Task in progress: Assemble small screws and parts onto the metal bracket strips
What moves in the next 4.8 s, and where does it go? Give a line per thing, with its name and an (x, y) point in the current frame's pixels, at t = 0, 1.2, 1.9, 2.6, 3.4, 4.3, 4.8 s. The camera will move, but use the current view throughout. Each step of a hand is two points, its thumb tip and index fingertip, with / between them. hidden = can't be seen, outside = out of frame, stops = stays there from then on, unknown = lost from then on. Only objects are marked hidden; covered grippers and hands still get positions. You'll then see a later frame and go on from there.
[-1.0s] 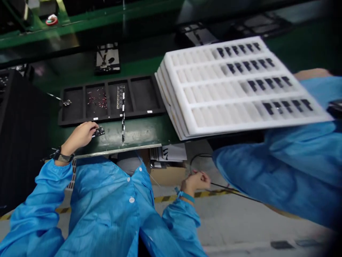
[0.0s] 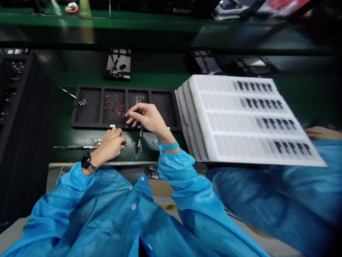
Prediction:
small circuit board with flex cable: hidden (119, 115) (120, 116) (118, 113) (119, 114) (117, 114) (91, 98)
left hand: (123, 146)/(123, 145) (118, 113)/(119, 115) (119, 115)/(119, 118) (119, 110)/(118, 108) (122, 113)/(118, 111) (119, 112)/(115, 111) (90, 98)/(86, 98)
right hand: (126, 114)/(129, 115) (121, 115)/(122, 114) (121, 114)/(121, 115) (119, 114)/(121, 117) (118, 114)/(121, 117) (116, 112)/(123, 113) (126, 97)/(128, 99)

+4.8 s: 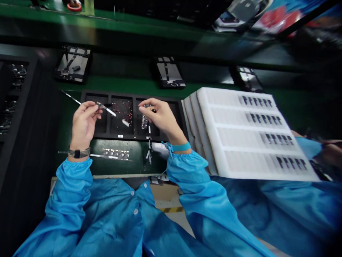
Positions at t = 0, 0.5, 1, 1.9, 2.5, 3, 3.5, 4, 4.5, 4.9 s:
small circuit board with flex cable: (100, 106) (81, 104) (88, 105) (113, 115) (116, 116) (117, 117) (118, 119) (105, 80) (132, 64) (136, 65)
left hand: (99, 107)/(95, 106) (80, 102)/(74, 100) (89, 104)/(85, 99) (116, 113)/(109, 112) (118, 115)/(111, 114) (119, 115)/(112, 114) (121, 116)/(113, 115) (115, 82)/(114, 73) (140, 76)/(139, 74) (141, 129)/(140, 128)
right hand: (137, 107)/(138, 109) (124, 106)/(124, 105) (121, 103)/(120, 105) (115, 118)/(118, 121) (118, 119)/(120, 122) (117, 119)/(121, 122) (118, 121)/(121, 122) (149, 108)/(153, 109) (157, 111)/(159, 107) (154, 111)/(155, 111)

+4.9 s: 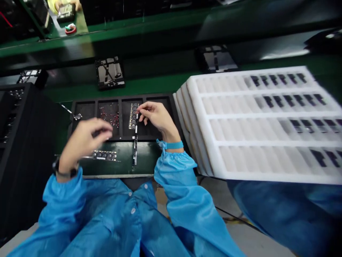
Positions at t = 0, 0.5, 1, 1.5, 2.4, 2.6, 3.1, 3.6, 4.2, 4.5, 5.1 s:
small circuit board with flex cable: hidden hidden hidden (104, 141) (110, 128) (111, 129) (111, 132) (81, 123) (64, 131) (64, 123) (100, 120)
left hand: (115, 130)/(116, 129) (113, 155)/(113, 153) (114, 156)/(114, 154) (108, 144)/(110, 147) (113, 127)/(109, 125) (114, 128)/(110, 126) (114, 131)/(110, 129) (82, 121)/(82, 118) (66, 130)/(66, 124) (65, 127)/(64, 119) (98, 116)/(95, 116)
right hand: (137, 110)/(138, 110) (126, 115)/(128, 114) (124, 115)/(129, 116) (119, 121)/(124, 121) (109, 131)/(114, 132) (110, 132)/(114, 133) (109, 134)/(114, 133) (115, 125)/(113, 124) (105, 125)/(105, 127) (105, 121)/(104, 123) (108, 122)/(111, 124)

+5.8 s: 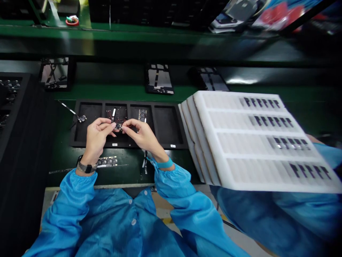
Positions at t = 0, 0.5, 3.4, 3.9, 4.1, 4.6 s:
small circuit board with flex cable: (118, 127) (119, 129) (118, 75) stops
black flat part with blue film: hidden hidden (263, 112) outside (258, 125) (127, 128)
left hand: (119, 123)/(111, 123) (122, 126)/(115, 125) (89, 165)/(88, 160) (108, 158)/(108, 151) (111, 161)/(111, 154) (113, 164)/(114, 161)
right hand: (122, 128)/(122, 130) (123, 130)/(123, 133) (265, 117)/(260, 110) outside (296, 123)/(238, 121) (122, 130)/(121, 129)

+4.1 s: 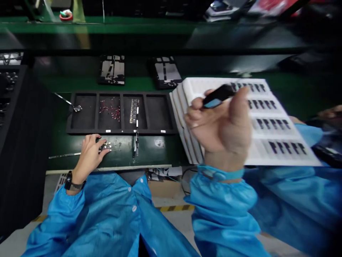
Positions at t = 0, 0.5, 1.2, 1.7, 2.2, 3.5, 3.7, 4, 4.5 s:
small circuit board with flex cable: hidden hidden hidden (100, 140) (111, 121) (114, 119) (115, 119) (111, 115) (83, 88)
black flat part with blue film: (217, 96) (118, 114) (125, 115) (123, 120) hidden hidden hidden hidden hidden
left hand: (107, 147)/(106, 142) (109, 151)/(109, 148) (107, 142)/(107, 145) (107, 139)/(109, 142) (113, 119)/(112, 117) (121, 118)/(117, 117) (121, 117)/(116, 116) (114, 113)/(111, 112) (84, 88)/(78, 86)
right hand: (238, 88)/(206, 96) (113, 116)/(113, 116) (116, 117)/(118, 119) (114, 124)/(116, 126) (111, 123)/(114, 125) (116, 123)/(118, 123) (116, 122)/(117, 123) (112, 116)/(117, 118) (114, 106)/(116, 108)

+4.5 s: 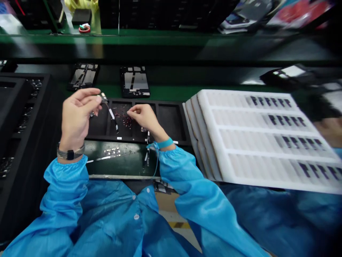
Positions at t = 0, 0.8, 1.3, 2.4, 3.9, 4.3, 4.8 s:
small circuit board with flex cable: (103, 97) (70, 114) (97, 108) (117, 114) (87, 62) (99, 78) (91, 80)
left hand: (104, 97)/(98, 94) (77, 114)/(74, 109) (103, 109)/(98, 106) (121, 116)/(115, 115) (98, 79)/(96, 72) (103, 87)/(102, 86) (116, 155)/(118, 150)
right hand: (126, 113)/(128, 116) (121, 112)/(125, 112) (120, 117)/(122, 118) (122, 117)/(123, 120) (154, 115)/(156, 107) (155, 112)/(160, 107) (144, 118)/(145, 115)

